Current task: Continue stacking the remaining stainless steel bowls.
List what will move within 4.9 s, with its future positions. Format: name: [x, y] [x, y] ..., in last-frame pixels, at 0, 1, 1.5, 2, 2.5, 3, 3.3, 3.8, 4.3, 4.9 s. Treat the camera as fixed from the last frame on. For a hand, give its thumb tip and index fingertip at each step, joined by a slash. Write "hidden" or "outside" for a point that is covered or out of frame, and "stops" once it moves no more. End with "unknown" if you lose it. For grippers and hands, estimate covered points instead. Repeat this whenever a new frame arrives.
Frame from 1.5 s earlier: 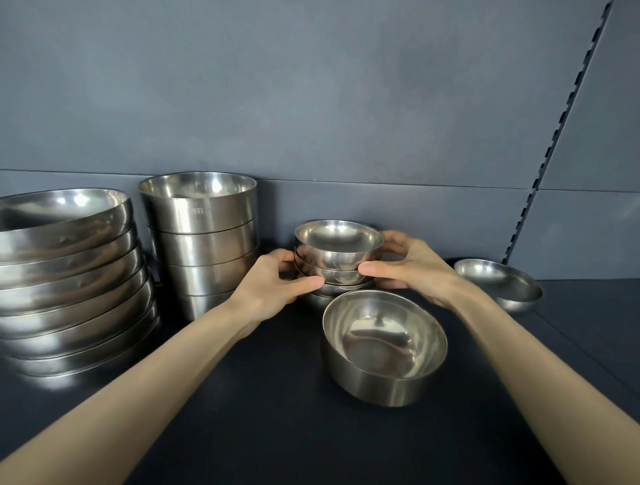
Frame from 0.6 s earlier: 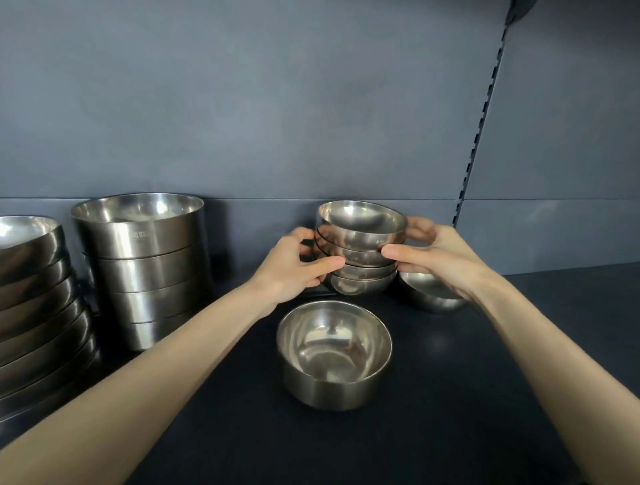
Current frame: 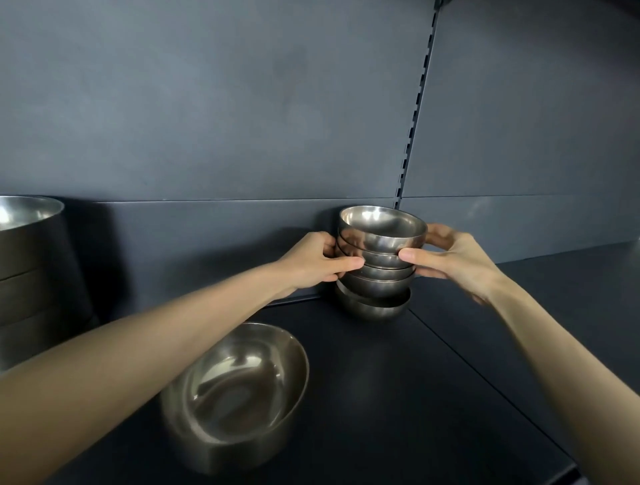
stack of four small steel bowls: [380, 251] [314, 274] [271, 276] stops
small rounded steel bowl: [373, 303] [307, 324] [275, 321] hidden hidden hidden [274, 320] stops
straight-sided steel bowl: [236, 396] [236, 396] [236, 396] [236, 396] [236, 396] [181, 461] outside hidden hidden hidden
left hand: [362, 263]/[356, 258] [294, 287]/[284, 278] [245, 292]/[235, 282] [222, 310]/[221, 284] [172, 475]/[180, 365] outside/[90, 424] outside unknown
right hand: [404, 253]/[404, 227] [332, 281]/[338, 252] [283, 285]/[296, 255] [288, 313]/[309, 256] [243, 476]/[266, 373] outside/[220, 449] outside unknown

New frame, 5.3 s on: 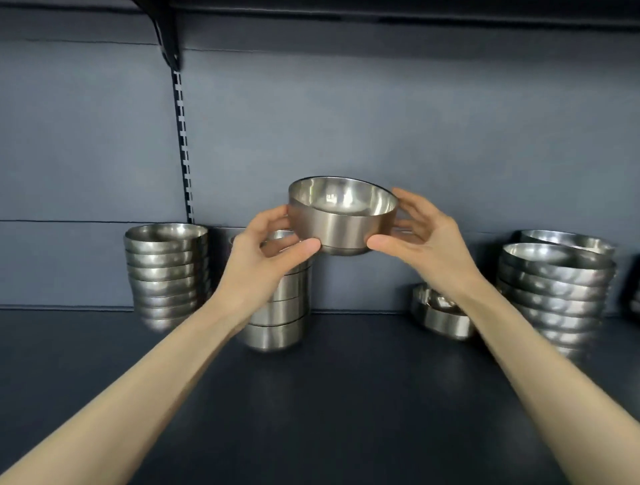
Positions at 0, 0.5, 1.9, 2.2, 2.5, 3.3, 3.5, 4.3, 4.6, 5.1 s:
straight-sided steel bowl: [342, 215] [374, 236] [279, 228] [270, 226] stops
straight-sided steel bowl: [443, 312] [443, 312] [443, 312] [443, 312] [443, 312] [443, 312] [446, 308] [409, 324] [439, 292] [633, 220]
left hand: [317, 243]/[301, 206] [343, 262]/[328, 226] [250, 248]/[247, 230] [246, 261]/[233, 239] [294, 301]/[295, 276] [425, 323]/[417, 283] [423, 321]/[418, 300] [387, 335]/[378, 302] [408, 310]/[403, 268] [598, 234]/[555, 196]
right hand: [369, 241]/[383, 188] [399, 268]/[419, 215] [289, 247]/[312, 210] [305, 259]/[323, 216] [371, 299]/[385, 263] [448, 342]/[453, 309] [448, 339]/[452, 311] [420, 362]/[437, 313] [455, 331]/[473, 278] outside

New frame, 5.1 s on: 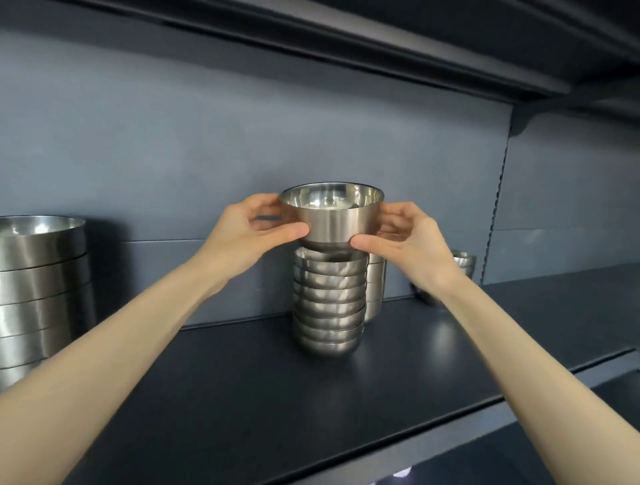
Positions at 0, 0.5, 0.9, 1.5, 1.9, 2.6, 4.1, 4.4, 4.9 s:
straight-sided steel bowl: [36, 243] [36, 243] [36, 243] [36, 243] [36, 243] [36, 243] [36, 243] [36, 243] [53, 240]
straight-sided steel bowl: [331, 215] [372, 202] [358, 217] [355, 229] stops
stack of four straight-sided steel bowls: [42, 320] [42, 320] [42, 320] [42, 320] [42, 320] [42, 320] [42, 320] [42, 320] [54, 327]
left hand: [306, 228]/[296, 198] [372, 210]/[350, 184] [360, 219]/[335, 201] [359, 231]/[341, 221] [358, 231]/[345, 222] [367, 226]/[346, 211] outside outside [20, 373]/outside
right hand: [355, 243]/[371, 209] [403, 219]/[408, 197] [385, 232]/[388, 215] [381, 241]/[384, 226] [381, 242]/[382, 227] [394, 243]/[390, 217] [107, 303]/[124, 249] [59, 311]/[89, 260] [20, 315]/[75, 277]

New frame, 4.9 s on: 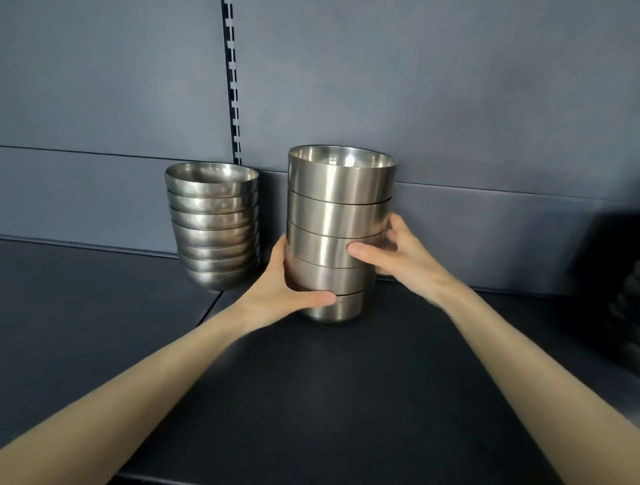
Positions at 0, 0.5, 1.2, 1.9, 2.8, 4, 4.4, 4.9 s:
straight-sided steel bowl: [342, 175] [346, 170] [307, 164] outside outside outside outside outside
stack of four straight-sided steel bowls: [334, 260] [332, 257] [290, 322] outside outside outside outside outside
left hand: [335, 302]/[297, 229] [326, 307]/[305, 235] [278, 439]/[247, 278] unknown
right hand: [347, 250]/[361, 216] [341, 245]/[354, 220] [304, 330]/[324, 252] unknown

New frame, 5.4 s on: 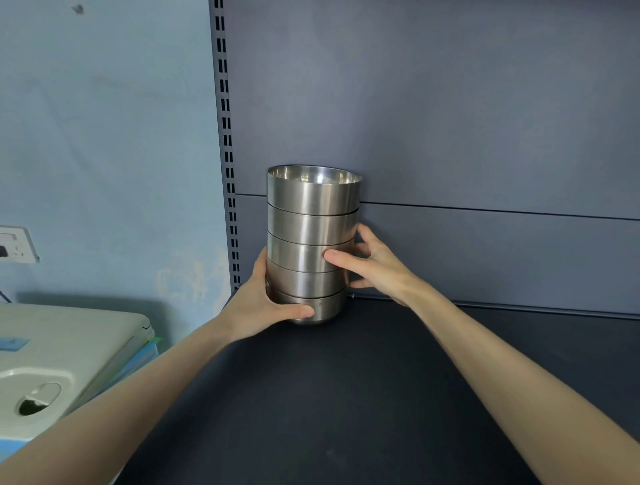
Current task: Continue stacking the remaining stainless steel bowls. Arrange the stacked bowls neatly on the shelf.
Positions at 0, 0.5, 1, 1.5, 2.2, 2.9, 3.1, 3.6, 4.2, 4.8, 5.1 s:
left hand: [313, 311]/[281, 242] [288, 298]/[265, 295] [569, 234]/[557, 158] outside outside outside outside outside outside outside outside
right hand: [325, 255]/[339, 223] [350, 271]/[363, 233] outside outside outside outside outside outside outside outside outside

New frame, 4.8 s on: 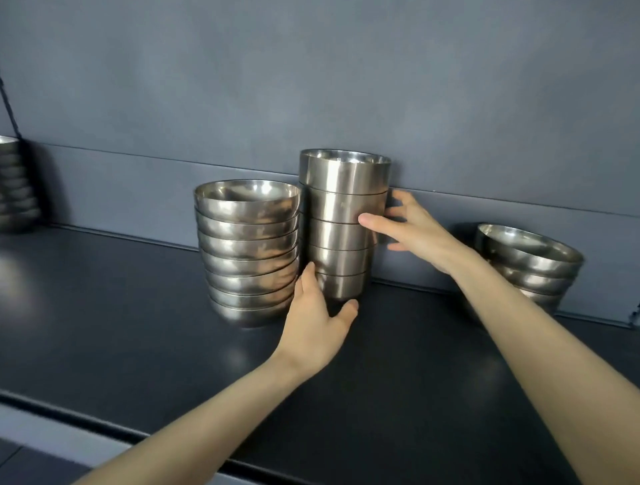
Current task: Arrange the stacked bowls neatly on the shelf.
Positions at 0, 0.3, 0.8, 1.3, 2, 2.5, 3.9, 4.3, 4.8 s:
straight-sided steel bowl: [345, 172] [344, 173] [376, 179] [389, 182] [425, 163] [423, 169] outside outside outside
stack of four straight-sided steel bowls: [340, 246] [341, 247] [367, 255] [377, 261] [405, 261] [394, 305] outside outside outside
left hand: [354, 296]/[311, 252] [353, 298]/[308, 261] [381, 305]/[318, 260] [394, 306]/[335, 249] [418, 322]/[360, 248] [399, 410]/[340, 282] outside outside outside
right hand: [360, 218]/[380, 188] [354, 218]/[360, 203] [379, 224]/[393, 209] [398, 235]/[401, 223] [437, 232]/[440, 216] [429, 281]/[448, 253] unknown

